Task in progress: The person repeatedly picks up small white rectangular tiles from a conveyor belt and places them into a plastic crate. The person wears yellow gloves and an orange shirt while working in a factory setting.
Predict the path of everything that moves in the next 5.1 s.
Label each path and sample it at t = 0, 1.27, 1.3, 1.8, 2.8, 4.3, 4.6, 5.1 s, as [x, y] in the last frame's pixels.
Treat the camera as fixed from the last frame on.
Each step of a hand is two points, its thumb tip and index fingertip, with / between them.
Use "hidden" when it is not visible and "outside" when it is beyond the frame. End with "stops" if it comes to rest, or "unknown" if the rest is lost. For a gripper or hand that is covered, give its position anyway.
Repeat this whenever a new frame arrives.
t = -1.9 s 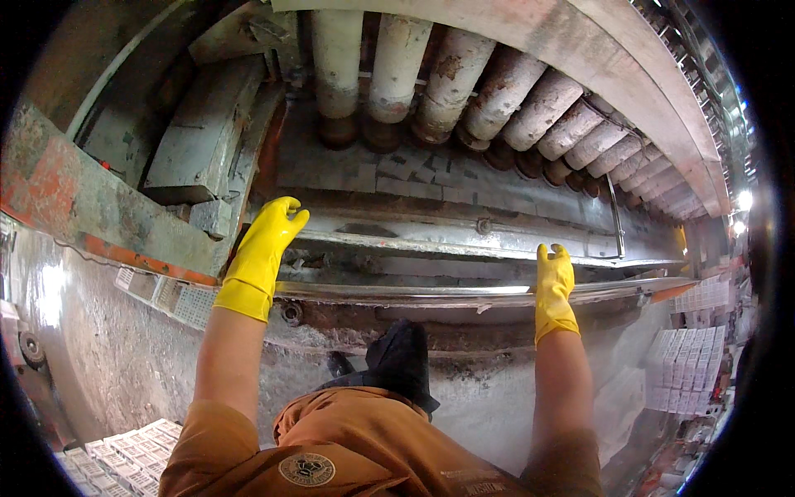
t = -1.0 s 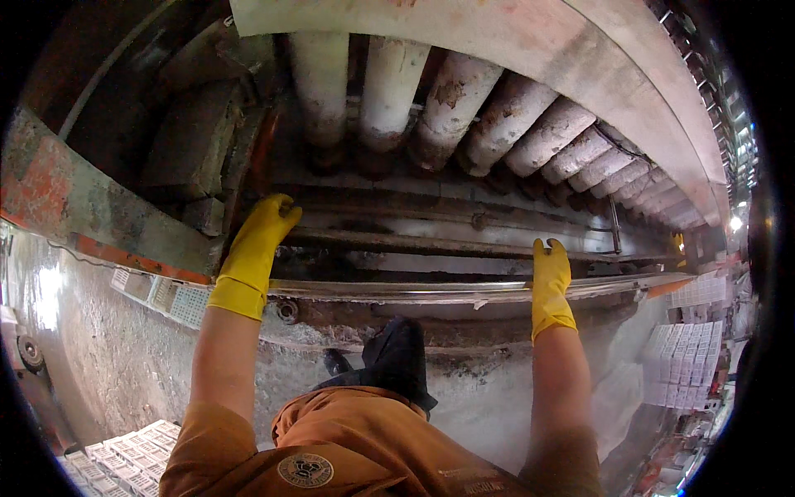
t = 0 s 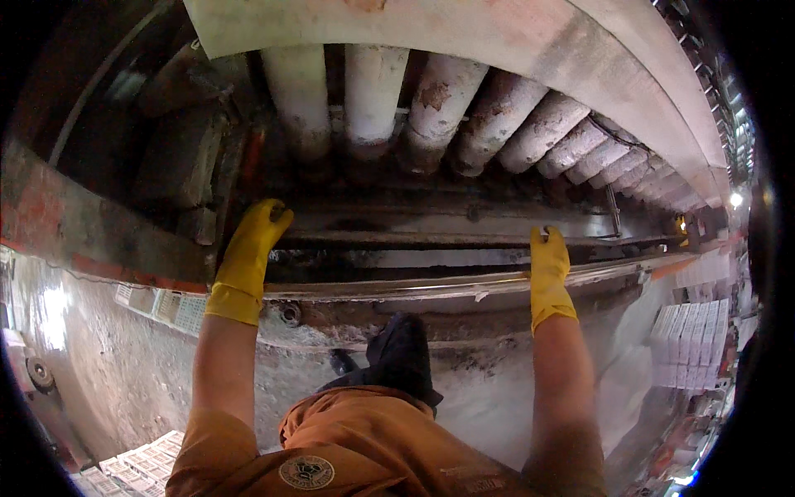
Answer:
left hand: [289, 214]/[280, 205] [288, 218]/[277, 209] [287, 218]/[276, 209] [282, 220]/[272, 211] [275, 219]/[265, 210] [277, 209]/[266, 195] [324, 161]/[306, 151] [311, 130]/[302, 126]
right hand: [535, 229]/[549, 229] [535, 228]/[549, 229] [535, 228]/[549, 230] [534, 230]/[550, 230] [529, 229]/[544, 230] [548, 221]/[566, 228] [565, 178]/[576, 188] [564, 168]/[573, 176]

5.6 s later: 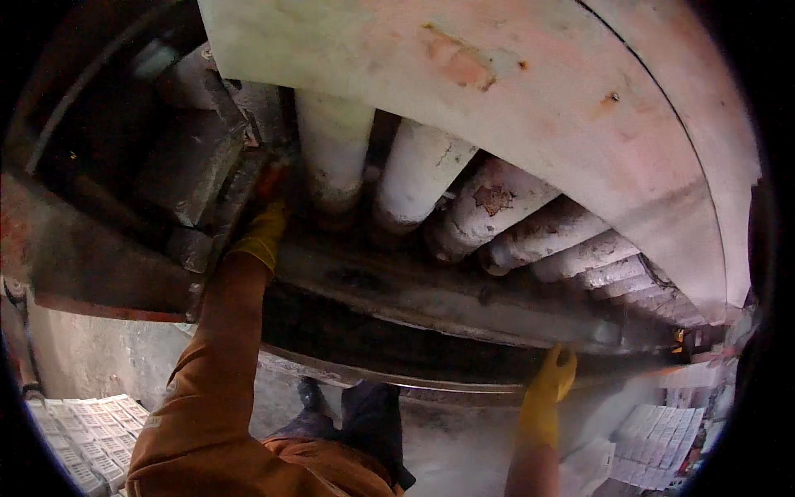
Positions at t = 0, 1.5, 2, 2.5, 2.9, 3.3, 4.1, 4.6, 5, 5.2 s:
small white rectangular tile: hidden hidden hidden hidden [269, 260] [284, 256] [274, 458] hidden hidden hidden
left hand: [293, 216]/[284, 197] [280, 234]/[280, 226] [276, 269]/[284, 248] [276, 255]/[273, 246] [290, 277]/[286, 268] [280, 257]/[277, 248] [257, 458]/[265, 453] [196, 435]/[199, 426] outside/[275, 483] [278, 398]/[276, 382]
right hand: [558, 344]/[568, 348] [530, 408]/[540, 407] [525, 413]/[536, 412] [527, 412]/[537, 411] [530, 415]/[540, 413] [529, 414]/[539, 413] [534, 424]/[547, 422] [547, 407]/[557, 404] [558, 407]/[567, 403] [572, 381]/[581, 381]

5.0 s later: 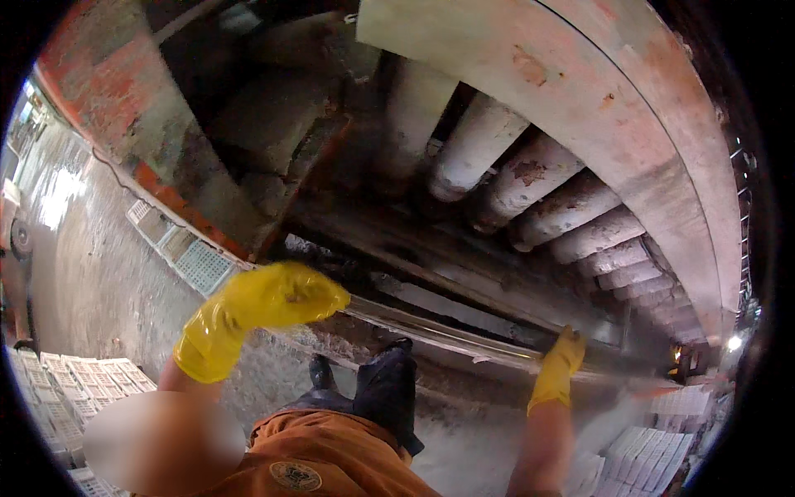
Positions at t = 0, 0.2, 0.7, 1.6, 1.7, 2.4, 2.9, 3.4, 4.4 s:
left hand: [331, 311]/[340, 299] [373, 211]/[369, 207] [393, 149]/[395, 140] [376, 210]/[376, 195] [384, 212]/[386, 195] [377, 277]/[378, 254] [393, 282]/[373, 256] [402, 324]/[388, 289] outside/[562, 476]
right hand: [568, 327]/[575, 332] [577, 304]/[584, 312] [579, 282]/[584, 290] [562, 332]/[569, 337] [560, 335]/[567, 339] [535, 387]/[543, 391] [527, 397]/[536, 400] [542, 410]/[550, 412] [595, 455]/[596, 454]

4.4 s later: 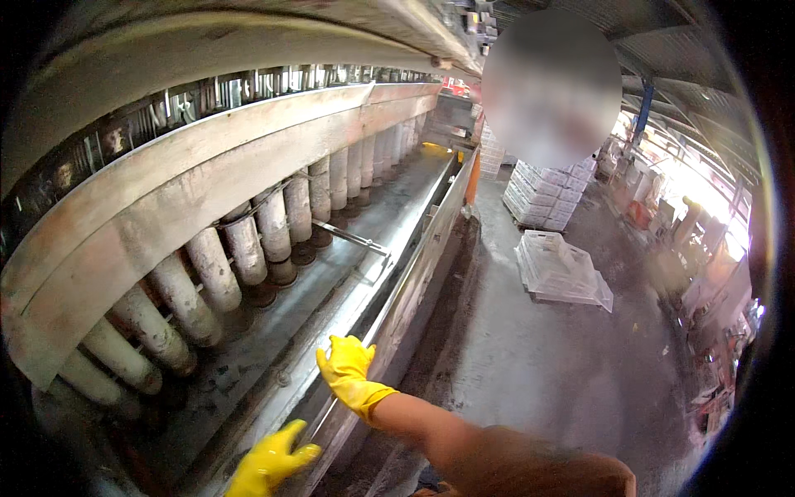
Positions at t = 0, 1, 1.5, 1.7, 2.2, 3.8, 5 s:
left hand: [310, 448]/[287, 423] [499, 337]/[473, 334] [492, 235]/[487, 224] [471, 209]/[470, 197] [476, 177]/[473, 166] [465, 138]/[459, 139] [534, 214]/[535, 221]
right hand: [318, 352]/[332, 341] [607, 346]/[608, 349] [580, 291]/[578, 292] [551, 257]/[548, 258] [551, 261]/[552, 266] [476, 131]/[473, 126] [485, 138]/[482, 133]

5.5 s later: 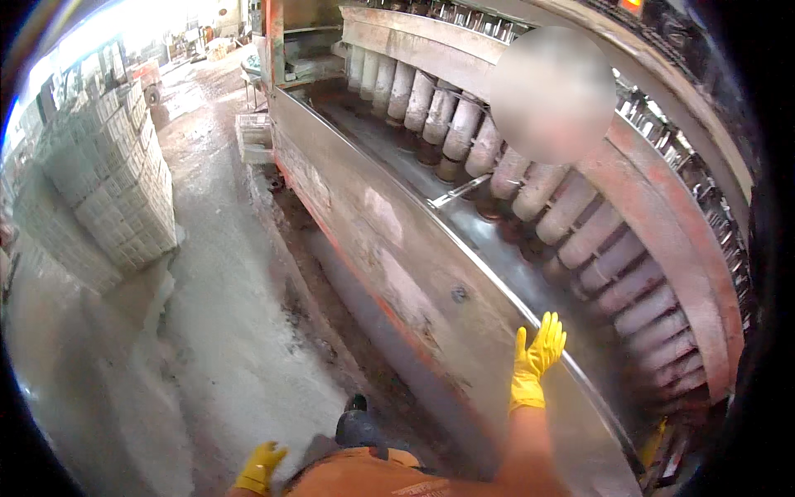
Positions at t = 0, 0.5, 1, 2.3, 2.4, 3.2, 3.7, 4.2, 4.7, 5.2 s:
left hand: [283, 452]/[271, 444] [197, 298]/[190, 305] [189, 180]/[185, 188] [258, 50]/[262, 47] [259, 50]/[263, 47] [259, 55]/[264, 54] [258, 52]/[262, 51] [257, 57]/[260, 56] [261, 61]/[262, 61] [265, 64]/[265, 65]
right hand: [522, 329]/[549, 313] [367, 131]/[378, 117] [297, 73]/[308, 71] [286, 53]/[289, 56] [286, 53]/[288, 56] [282, 57]/[285, 61] [279, 56]/[281, 59] [277, 58]/[280, 61] [276, 63]/[279, 67] [285, 66]/[286, 71]

